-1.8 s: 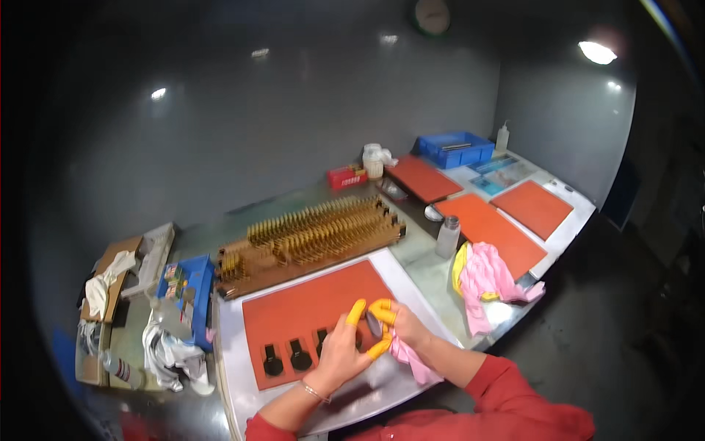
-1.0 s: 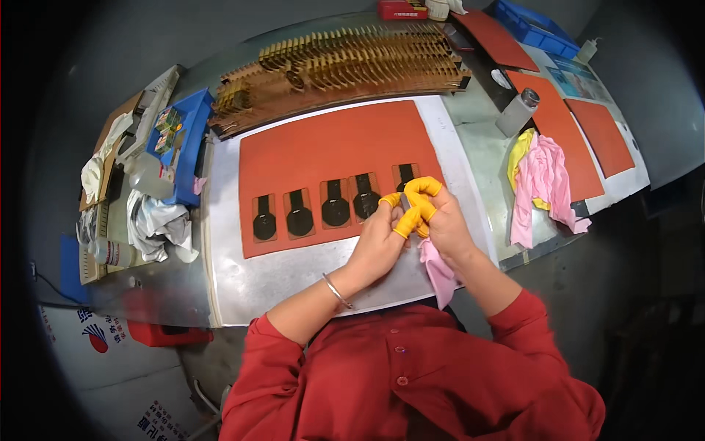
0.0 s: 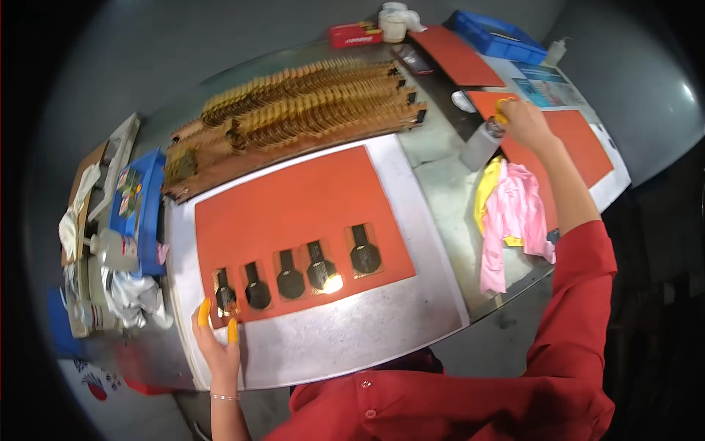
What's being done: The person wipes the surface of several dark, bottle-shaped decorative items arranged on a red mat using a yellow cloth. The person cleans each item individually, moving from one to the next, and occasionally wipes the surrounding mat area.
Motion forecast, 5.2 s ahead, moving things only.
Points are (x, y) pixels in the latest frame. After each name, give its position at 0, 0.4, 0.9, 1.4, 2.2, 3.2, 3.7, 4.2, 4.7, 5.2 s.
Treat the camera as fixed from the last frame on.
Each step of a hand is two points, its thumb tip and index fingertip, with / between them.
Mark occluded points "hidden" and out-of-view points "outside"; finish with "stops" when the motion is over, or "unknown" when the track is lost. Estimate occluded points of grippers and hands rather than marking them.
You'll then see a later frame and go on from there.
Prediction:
small pink wiping cloth: (507, 128) (517, 117) (249, 283) (256, 282) hidden hidden hidden hidden hidden (321, 319)
left hand: (231, 324)/(207, 302) (264, 304)/(235, 277) (190, 256)/(182, 242) (198, 259)/(192, 250) stops
right hand: (500, 117)/(502, 115) (515, 108)/(515, 103) (244, 292)/(249, 282) (248, 289)/(256, 282) (249, 286)/(253, 280) (251, 286)/(254, 280) (251, 295)/(253, 289) (251, 283)/(253, 276) stops

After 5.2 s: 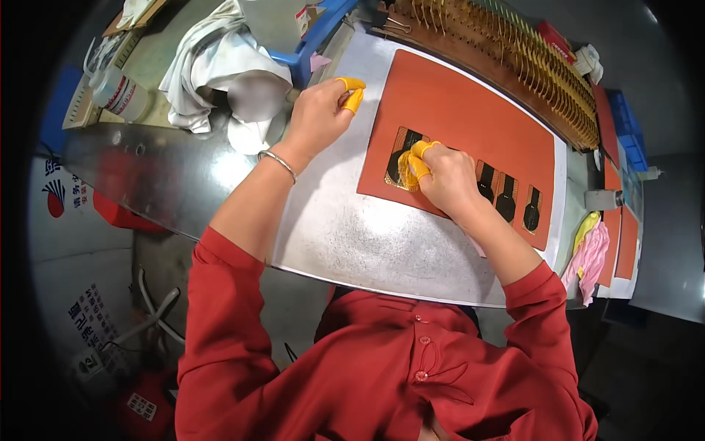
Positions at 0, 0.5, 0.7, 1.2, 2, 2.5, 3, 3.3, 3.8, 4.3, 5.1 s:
small pink wiping cloth: (476, 245) (475, 246) (474, 238) (471, 219) (474, 218) hidden hidden hidden (474, 210) (477, 230) (481, 266)
right hand: (417, 167)/(417, 159) (417, 165)/(423, 162) (413, 177)/(419, 174) (420, 145)/(424, 140) (426, 139)/(424, 133) (418, 143)/(421, 137) (425, 143)/(426, 137) (421, 145)/(424, 138) (410, 149)/(415, 143) (410, 178)/(410, 171) (416, 208)/(417, 203)

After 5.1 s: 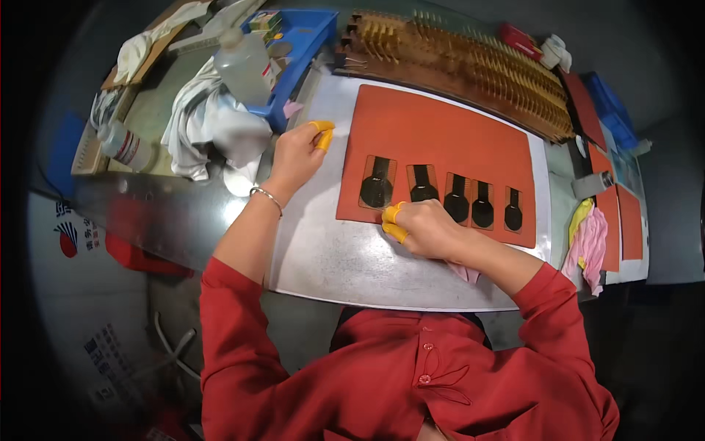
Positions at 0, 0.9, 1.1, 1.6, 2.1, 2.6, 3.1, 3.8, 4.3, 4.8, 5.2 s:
small pink wiping cloth: (463, 270) (526, 279) (534, 267) (596, 226) (576, 219) (549, 210) (488, 223) (490, 217) (489, 224) (495, 223) (494, 233)
left hand: (320, 136)/(321, 128) (526, 248)/(520, 221) (537, 237)/(531, 217) (488, 245)/(497, 225) (402, 223)/(405, 199) (409, 210)/(416, 161) (346, 155)/(344, 124) (330, 150)/(333, 137) (324, 146)/(328, 136) stops
right hand: (391, 226)/(393, 222) (539, 224)/(531, 215) (554, 219)/(546, 210) (611, 182)/(611, 181) (604, 170)/(606, 168) (544, 191)/(543, 186) (416, 195)/(422, 191) (416, 182)/(421, 179) (415, 186)/(419, 180) (419, 190)/(423, 186) (420, 202)/(422, 196)

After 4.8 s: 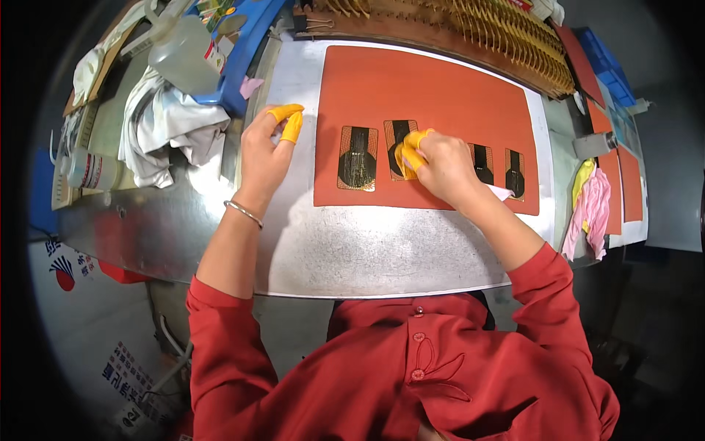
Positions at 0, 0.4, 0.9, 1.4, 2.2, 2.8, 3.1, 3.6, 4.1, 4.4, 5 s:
small pink wiping cloth: (498, 193) (498, 204) (468, 207) (473, 219) (481, 226) (477, 225) (479, 223) (478, 216) (481, 203) (508, 188) (472, 196)
right hand: (409, 158)/(414, 153) (412, 172)/(414, 165) (404, 145)/(407, 140) (412, 155)/(415, 149) (422, 163)/(419, 154) (417, 162)/(418, 155) (412, 169)/(414, 162) (412, 167)/(412, 163) (407, 150)/(406, 142) (415, 169)/(415, 160) (405, 134)/(407, 127)

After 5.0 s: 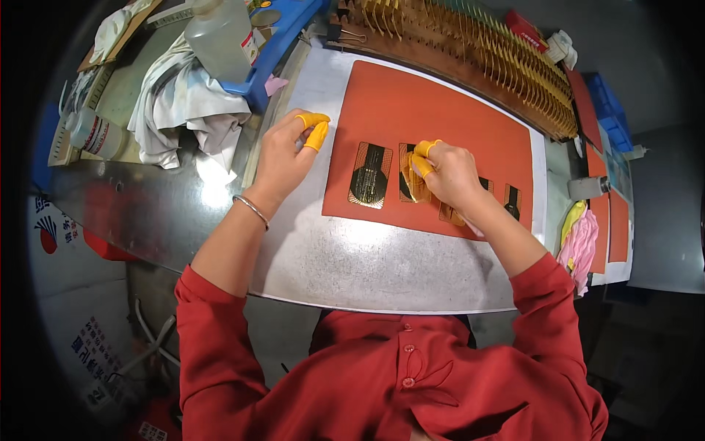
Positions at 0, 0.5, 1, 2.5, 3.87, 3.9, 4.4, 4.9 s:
small pink wiping cloth: (471, 225) (472, 212) (477, 212) hidden (478, 215) (477, 217) (466, 205) (430, 259)
right hand: (418, 158)/(420, 151) (418, 149)/(420, 142) (421, 145)/(423, 139) (419, 180)/(419, 171) (416, 160)/(418, 156) (409, 168)/(410, 163) (366, 190)/(366, 180) (432, 248)/(436, 242)

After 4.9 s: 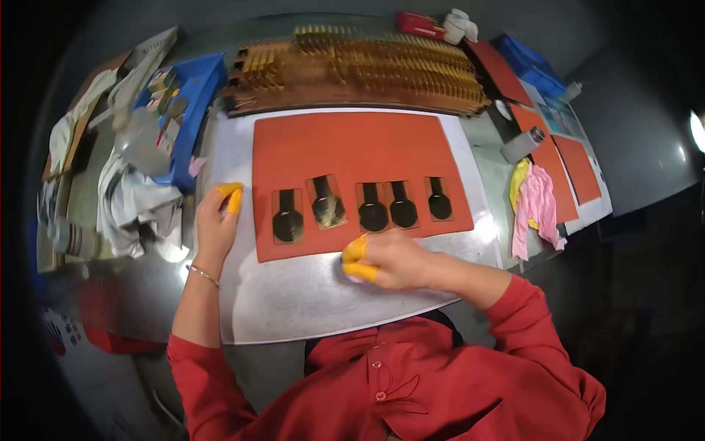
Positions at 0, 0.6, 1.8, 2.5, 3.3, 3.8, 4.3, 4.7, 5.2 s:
small pink wiping cloth: (357, 277) (536, 130) (438, 211) (437, 217) (439, 210) (437, 214) (440, 215) (442, 219) (439, 199)
glass plate with black bottle shape: (372, 208) (369, 212) (360, 196) stops
left hand: (232, 201)/(233, 192) (353, 245)/(355, 189) (227, 185)/(220, 167) (230, 192)/(227, 175) stops
right hand: (354, 266)/(358, 259) (537, 129)/(538, 127) (368, 212)/(371, 206) (366, 201)/(368, 196) (365, 193)/(369, 190) (369, 215)/(373, 211) (371, 209)/(374, 204) (371, 215)/(373, 210) (367, 191)/(369, 186)

